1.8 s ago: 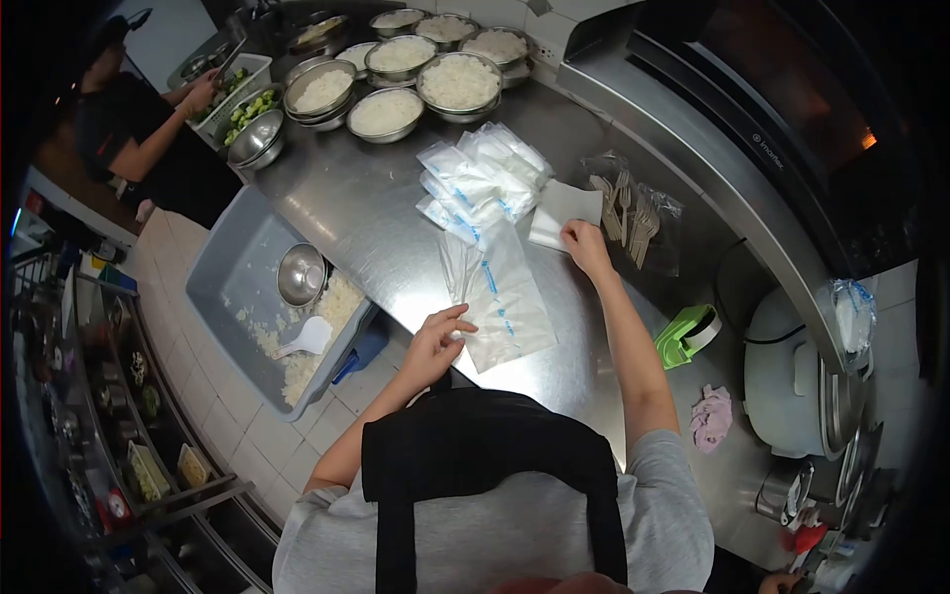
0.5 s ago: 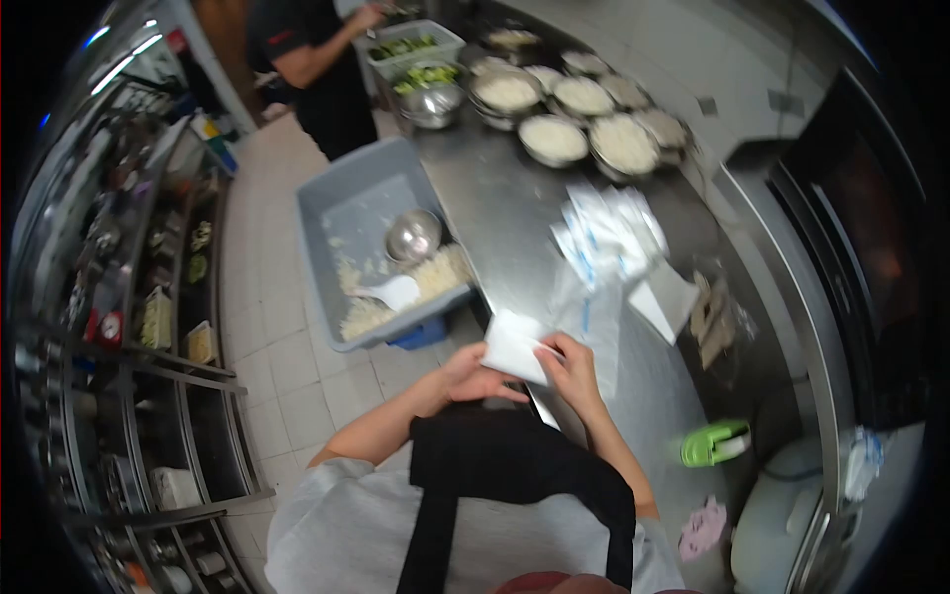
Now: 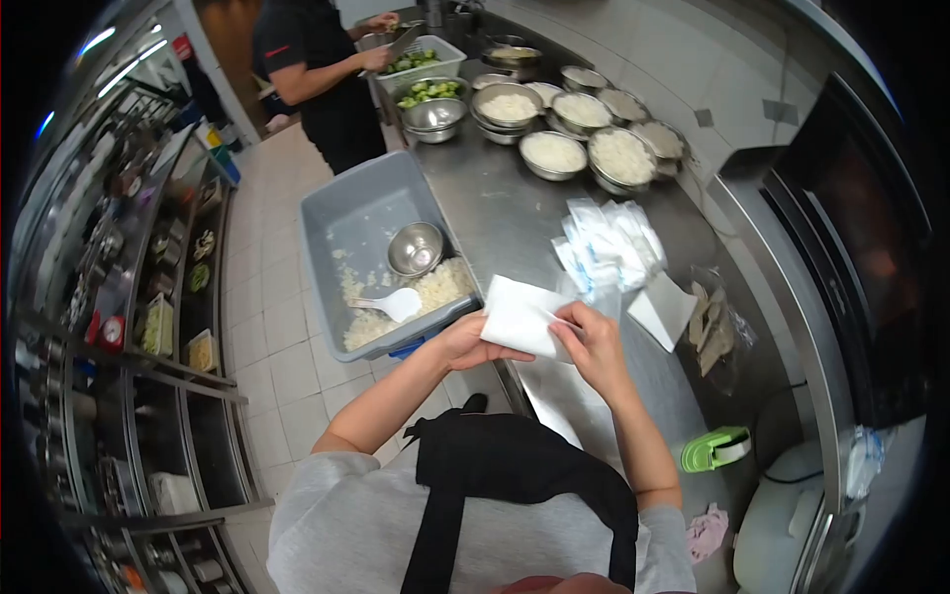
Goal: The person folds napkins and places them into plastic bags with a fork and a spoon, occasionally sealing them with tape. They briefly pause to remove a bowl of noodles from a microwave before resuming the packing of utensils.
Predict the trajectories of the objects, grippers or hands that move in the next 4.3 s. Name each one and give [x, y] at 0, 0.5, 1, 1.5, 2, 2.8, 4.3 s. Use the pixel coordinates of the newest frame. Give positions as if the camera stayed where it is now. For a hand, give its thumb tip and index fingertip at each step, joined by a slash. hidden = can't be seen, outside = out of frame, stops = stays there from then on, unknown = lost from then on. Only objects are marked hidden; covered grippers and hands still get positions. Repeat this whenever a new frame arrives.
white paper napkin: [525, 316] [529, 337] [530, 341] [537, 394] [559, 385] [580, 450] [597, 354]
black microwave door: [846, 230] [846, 230] [846, 230] [846, 230] [846, 230] [846, 230] [868, 259]
left hand: [508, 310]/[535, 310] [515, 332]/[539, 333] [513, 322]/[533, 323] [522, 378]/[517, 378] [547, 388]/[552, 384] [576, 443]/[576, 441] [619, 377]/[648, 309]
right hand: [556, 322]/[562, 318] [561, 324]/[568, 319] [559, 328]/[565, 321] [562, 396]/[572, 367] [585, 386]/[594, 379] [606, 454]/[617, 436] [813, 453]/[810, 439]

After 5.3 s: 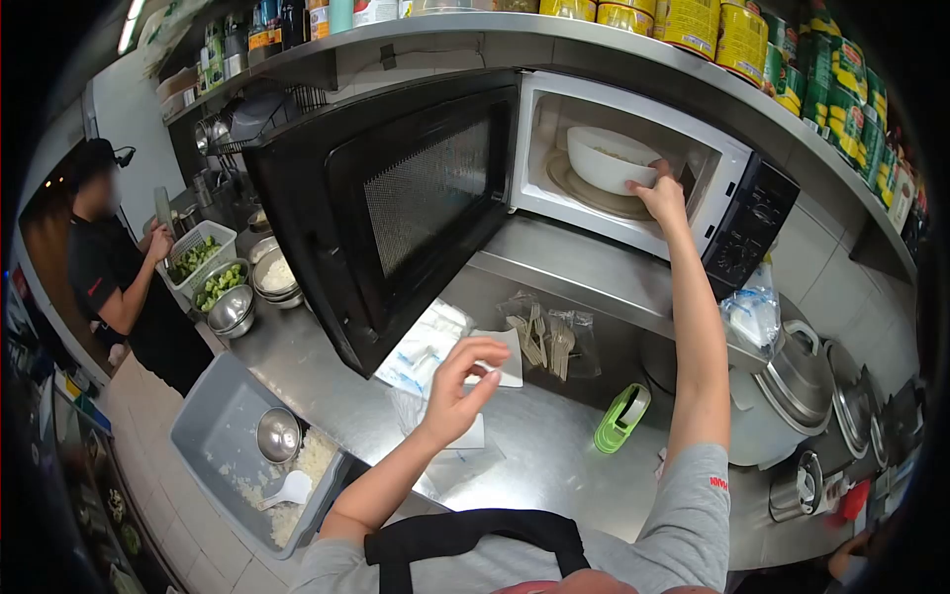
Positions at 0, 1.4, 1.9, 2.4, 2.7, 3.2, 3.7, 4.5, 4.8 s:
black microwave door: [401, 208] [401, 208] [402, 243] [389, 239] [430, 244] [595, 193] [611, 174] stops
white bowl of noodles: [613, 159] [625, 193] [580, 426] [562, 470] stops
left hand: [494, 372]/[502, 355] [510, 351]/[525, 327] [363, 334]/[375, 314] [322, 385]/[340, 348] [376, 422]/[385, 382] [393, 504]/[386, 468] [322, 515]/[311, 491] [405, 499]/[404, 484] [509, 503]/[511, 468]
right hand: [630, 181]/[653, 164] [648, 238]/[682, 226] [582, 490]/[618, 475] [564, 512]/[589, 499] [591, 511]/[621, 477] [666, 323]/[711, 299] [672, 244]/[721, 226] [653, 289]/[669, 258] [636, 468]/[637, 447]

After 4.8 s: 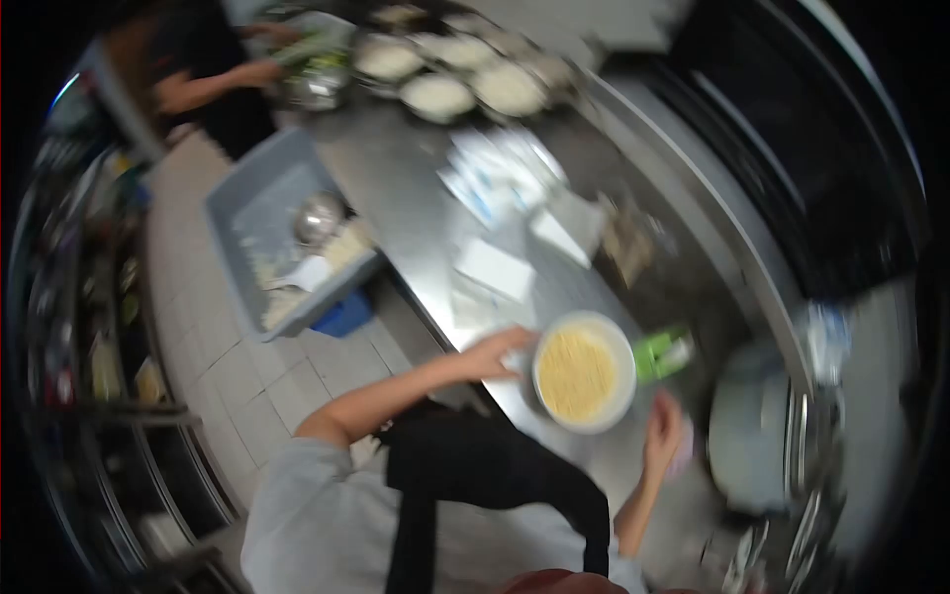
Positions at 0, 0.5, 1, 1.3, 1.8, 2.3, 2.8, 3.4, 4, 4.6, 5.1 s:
white bowl of noodles: [583, 371] [585, 366] [553, 352] [370, 420] outside outside outside outside hidden hidden hidden
left hand: [517, 370]/[539, 333] [529, 390]/[576, 324] [503, 419]/[509, 320] [372, 494]/[313, 420] outside outside outside outside unknown
right hand: [652, 409]/[664, 388] [591, 423]/[619, 362] [586, 406]/[592, 325] [452, 431]/[399, 352] [275, 590]/[220, 563] outside outside outside unknown

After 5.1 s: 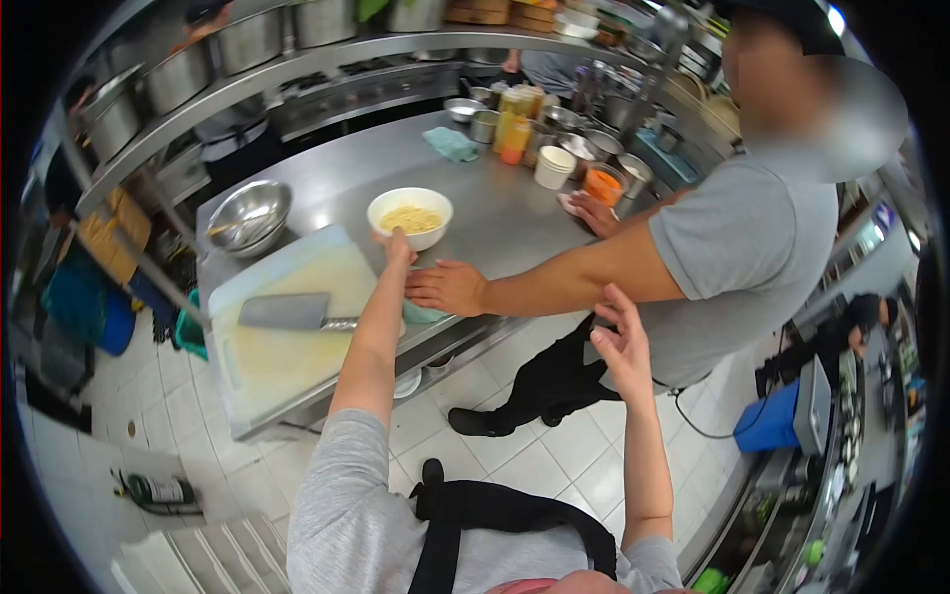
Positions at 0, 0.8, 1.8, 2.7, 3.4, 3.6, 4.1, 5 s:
white paper napkin: [827, 491] [827, 491] [827, 491] [827, 491] [828, 489] [830, 487] [826, 510] [825, 511]
white bowl of noodles: [410, 217] [480, 261] hidden hidden hidden hidden hidden hidden
left hand: [396, 223]/[371, 228] [491, 389]/[478, 373] [759, 592]/[753, 593] [820, 510]/[819, 508] [834, 481]/[830, 483] [833, 482]/[828, 483] [840, 489]/[840, 489] [833, 490]/[834, 490]
right hand: [595, 331]/[612, 286] [717, 564]/[731, 550] [780, 579]/[784, 577] [814, 546]/[809, 551] [830, 491]/[831, 490] [831, 491]/[832, 489] [830, 510]/[832, 513] [828, 513]/[831, 510]

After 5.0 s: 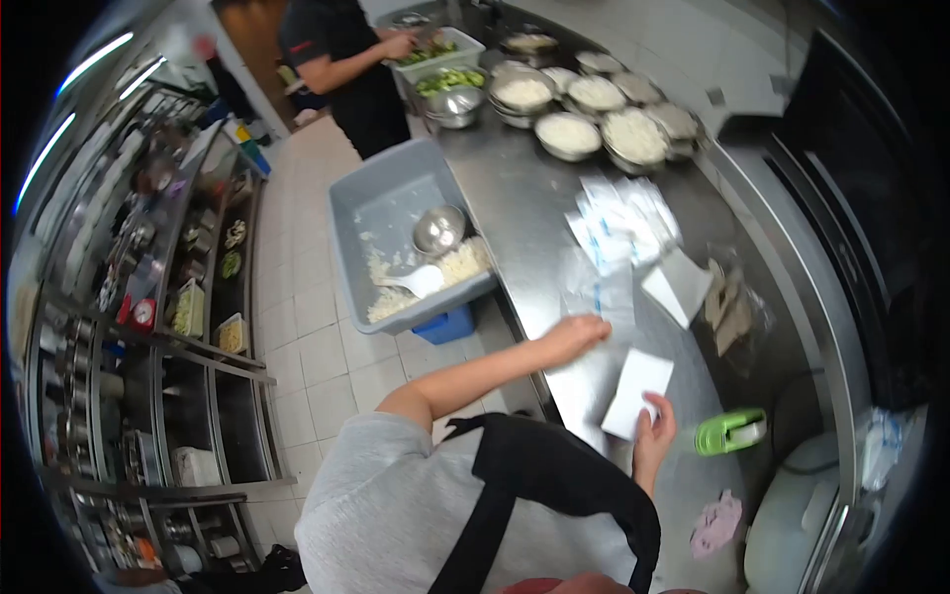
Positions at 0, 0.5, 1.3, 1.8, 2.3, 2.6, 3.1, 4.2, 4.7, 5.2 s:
white paper napkin: [637, 394] [652, 375] [635, 381] [649, 405] [612, 400] [624, 395] [631, 376] [587, 338] stops
clear plastic bag with blue stripe: [597, 294] [599, 296] [597, 311] [599, 311] [605, 314] [611, 315] [611, 312] [607, 349] [599, 351] [605, 360]
left hand: [596, 336]/[598, 334] [604, 343]/[609, 337] [610, 346]/[612, 342] [612, 364]/[608, 362] [628, 370]/[626, 366] [625, 357]/[627, 349] [608, 363]/[629, 352] [608, 405]/[651, 395] [606, 382]/[634, 372] [592, 350]/[600, 314]
right hand: [643, 412]/[650, 390] [651, 399]/[665, 373] [636, 405]/[650, 376] [648, 424]/[664, 398] [622, 410]/[627, 384] [633, 410]/[640, 381] [636, 395]/[643, 369] [597, 348]/[616, 326] [588, 344]/[609, 317] [622, 399]/[629, 394]

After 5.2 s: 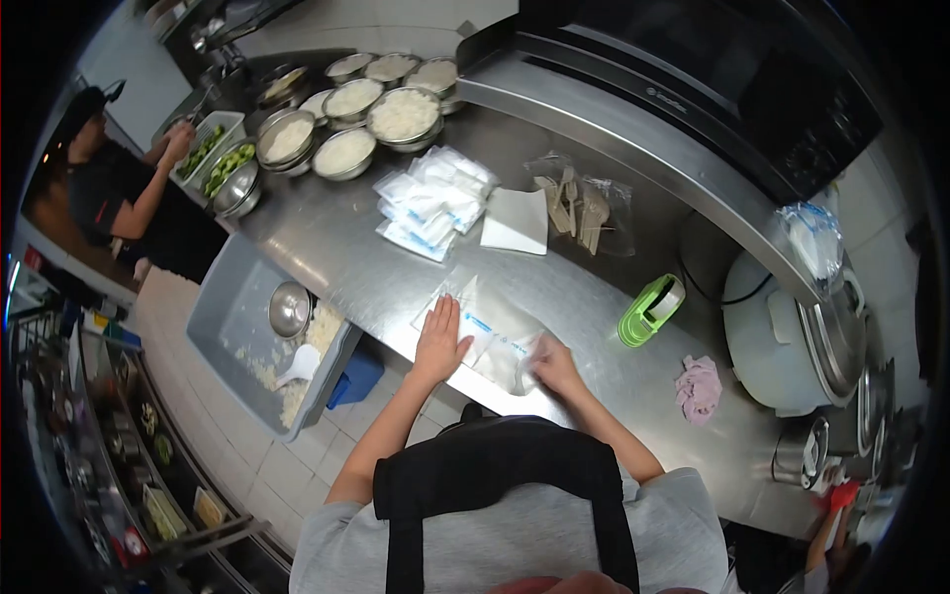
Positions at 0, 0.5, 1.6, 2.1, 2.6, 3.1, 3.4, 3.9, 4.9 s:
beige disposable fork: hidden hidden [579, 271] [359, 397] [296, 434] [302, 408] [318, 397] [367, 389] [490, 371]
beige disposable spoon: hidden hidden [428, 340] [358, 388] [290, 428] [306, 406] [322, 392] [372, 385] [491, 367]
left hand: [469, 333]/[454, 298] [484, 349]/[461, 298] [411, 306]/[422, 302] [329, 378]/[337, 366] [265, 424]/[260, 410] [260, 388]/[258, 380] [284, 363]/[277, 350] [324, 346]/[332, 339] [462, 305]/[477, 320]
right hand: [527, 354]/[530, 345] [570, 220]/[577, 220] [576, 269]/[574, 280] [383, 409]/[384, 413] [337, 446]/[336, 450] [344, 434]/[332, 425] [363, 415]/[349, 405] [409, 405]/[399, 408] [506, 393]/[490, 383]

